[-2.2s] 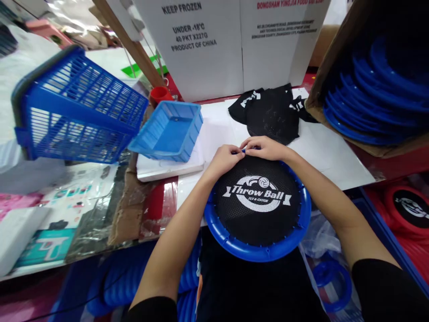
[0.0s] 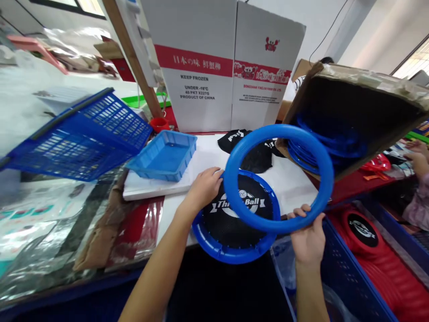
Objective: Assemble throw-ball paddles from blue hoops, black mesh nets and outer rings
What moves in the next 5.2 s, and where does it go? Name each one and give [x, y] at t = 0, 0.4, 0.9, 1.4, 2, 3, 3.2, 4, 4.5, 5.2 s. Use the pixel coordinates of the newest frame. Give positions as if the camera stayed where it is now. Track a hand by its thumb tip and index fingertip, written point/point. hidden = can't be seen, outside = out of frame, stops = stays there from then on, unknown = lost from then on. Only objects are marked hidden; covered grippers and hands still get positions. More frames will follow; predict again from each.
blue hoop with black Throw Ball mesh: [236, 216] [239, 210] [238, 210] [240, 209] [252, 213] [256, 219] [255, 218] [250, 212] [246, 211] [238, 221]
smooth blue outer ring: [279, 179] [242, 205] [238, 210] [240, 203] [265, 194] [257, 216] [256, 216] [250, 212] [246, 211] [237, 221]
left hand: [221, 181]/[227, 177] [177, 245]/[175, 246] [244, 266]/[233, 241] [252, 247]/[236, 217] [279, 246]/[261, 224] [296, 261]/[276, 237] [296, 257]/[277, 227] [250, 243]/[244, 246] [246, 247]/[230, 234] [232, 261]/[216, 244]
right hand: [322, 213]/[305, 206] [291, 209]/[283, 209] [285, 221]/[292, 235] [274, 230]/[263, 212] [303, 220]/[287, 198] [299, 268]/[285, 241] [299, 270]/[286, 241] [261, 267]/[248, 260] [287, 225]/[279, 223] [282, 225]/[277, 224]

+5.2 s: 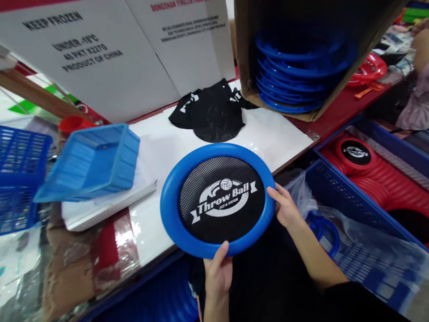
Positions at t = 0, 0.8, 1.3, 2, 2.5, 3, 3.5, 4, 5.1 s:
blue hoop with black Throw Ball mesh: [219, 199] [217, 208] [245, 243] [250, 249] [240, 264] [235, 261] [233, 240] [220, 264] [233, 254]
smooth blue outer ring: [219, 199] [217, 208] [244, 244] [251, 254] [239, 268] [235, 269] [234, 246] [222, 273] [235, 263]
left hand: [225, 237]/[209, 224] [216, 249]/[202, 234] [218, 287]/[220, 260] [216, 278]/[226, 271] [203, 275]/[210, 271] [203, 280]/[210, 273] [217, 296]/[208, 244] [166, 313]/[163, 277] [220, 299]/[217, 267]
right hand: [266, 187]/[263, 185] [260, 189]/[258, 187] [285, 234]/[271, 196] [281, 262]/[257, 235] [281, 292]/[264, 261] [266, 313]/[250, 272] [276, 229]/[256, 221] [291, 233]/[267, 215] [264, 272]/[244, 231]

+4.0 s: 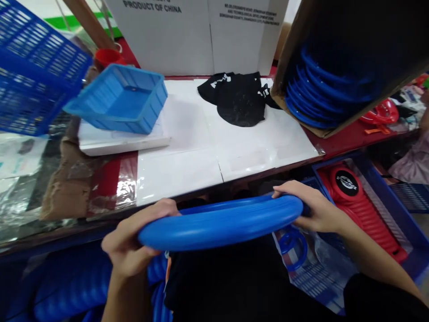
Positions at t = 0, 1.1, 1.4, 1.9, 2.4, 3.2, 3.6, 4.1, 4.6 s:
blue hoop with black Throw Ball mesh: [221, 216] [234, 211] [229, 211] [235, 209] [228, 208] [235, 205] [238, 208] stops
smooth blue outer ring: [221, 223] [234, 218] [228, 216] [235, 214] [228, 214] [235, 210] [238, 215] stops
left hand: [166, 237]/[172, 208] [213, 242]/[218, 217] [208, 255]/[213, 209] [234, 229]/[232, 207] [208, 231]/[211, 207] [216, 220]/[219, 202] [236, 231]/[241, 207] [239, 231]/[241, 212] [215, 230]/[220, 209]
right hand: [284, 215]/[271, 191] [256, 233]/[249, 196] [248, 227]/[250, 202] [245, 230]/[239, 205] [249, 232]/[243, 193] [256, 223]/[249, 194] [249, 233]/[242, 202] [244, 231]/[240, 214] [258, 226]/[251, 205]

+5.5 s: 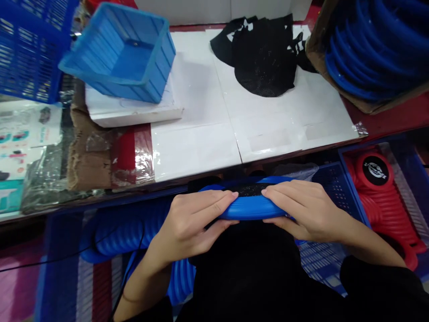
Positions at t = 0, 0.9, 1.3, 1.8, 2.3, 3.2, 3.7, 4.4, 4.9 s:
blue hoop with black Throw Ball mesh: [249, 197] [253, 196] [243, 198] [249, 194] [251, 184] [262, 152] [258, 145] [165, 229] [111, 289]
smooth blue outer ring: [249, 203] [254, 203] [243, 198] [249, 198] [251, 184] [262, 158] [258, 148] [165, 229] [108, 288]
left hand: [236, 215]/[241, 198] [252, 216]/[261, 199] [181, 220]/[192, 192] [240, 208]/[236, 186] [199, 170]/[197, 164] unknown
right hand: [266, 217]/[261, 196] [263, 214]/[256, 200] [290, 197]/[287, 174] [271, 200]/[266, 184] [297, 161]/[297, 144] [320, 139]/[299, 151] [328, 119]/[301, 135] [219, 251]/[222, 202] [184, 282]/[178, 267]

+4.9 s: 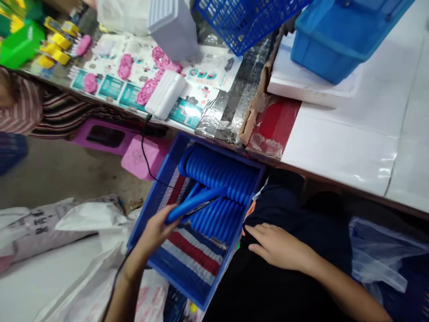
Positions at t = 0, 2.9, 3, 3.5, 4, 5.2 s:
blue hoop with pegs: hidden hidden hidden [330, 233] [406, 294] outside

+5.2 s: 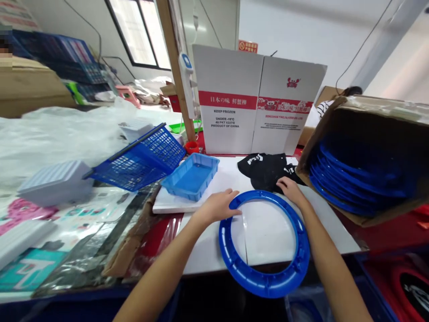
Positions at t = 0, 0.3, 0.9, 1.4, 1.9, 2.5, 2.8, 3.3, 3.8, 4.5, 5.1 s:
blue hoop with pegs: [264, 241] [269, 241] [253, 261] [257, 242] [258, 236] [252, 236] [248, 261] [250, 257] [250, 257] [249, 253] [247, 251]
black Throw Ball mesh net: [267, 174] [303, 175] [299, 188] [284, 185] [285, 188] [283, 189] [283, 191] [273, 218] [244, 221] [253, 243] [246, 238]
left hand: [240, 210]/[240, 194] [246, 207]/[248, 191] [246, 212]/[249, 192] [245, 196]/[246, 181] [238, 204]/[244, 194] [229, 206]/[233, 198] [242, 207]/[249, 198] [262, 230]/[262, 190] [246, 190]/[254, 198] [244, 206]/[242, 199] [238, 207]/[236, 215]
right hand: [276, 181]/[276, 185] [315, 170]/[312, 170] [304, 179]/[308, 184] [298, 180]/[298, 183] [300, 183]/[298, 184] [298, 182]/[296, 183] [298, 179]/[298, 184] [272, 192]/[271, 197] [264, 202]/[252, 192] [244, 211]/[241, 216] [246, 208]/[242, 209]

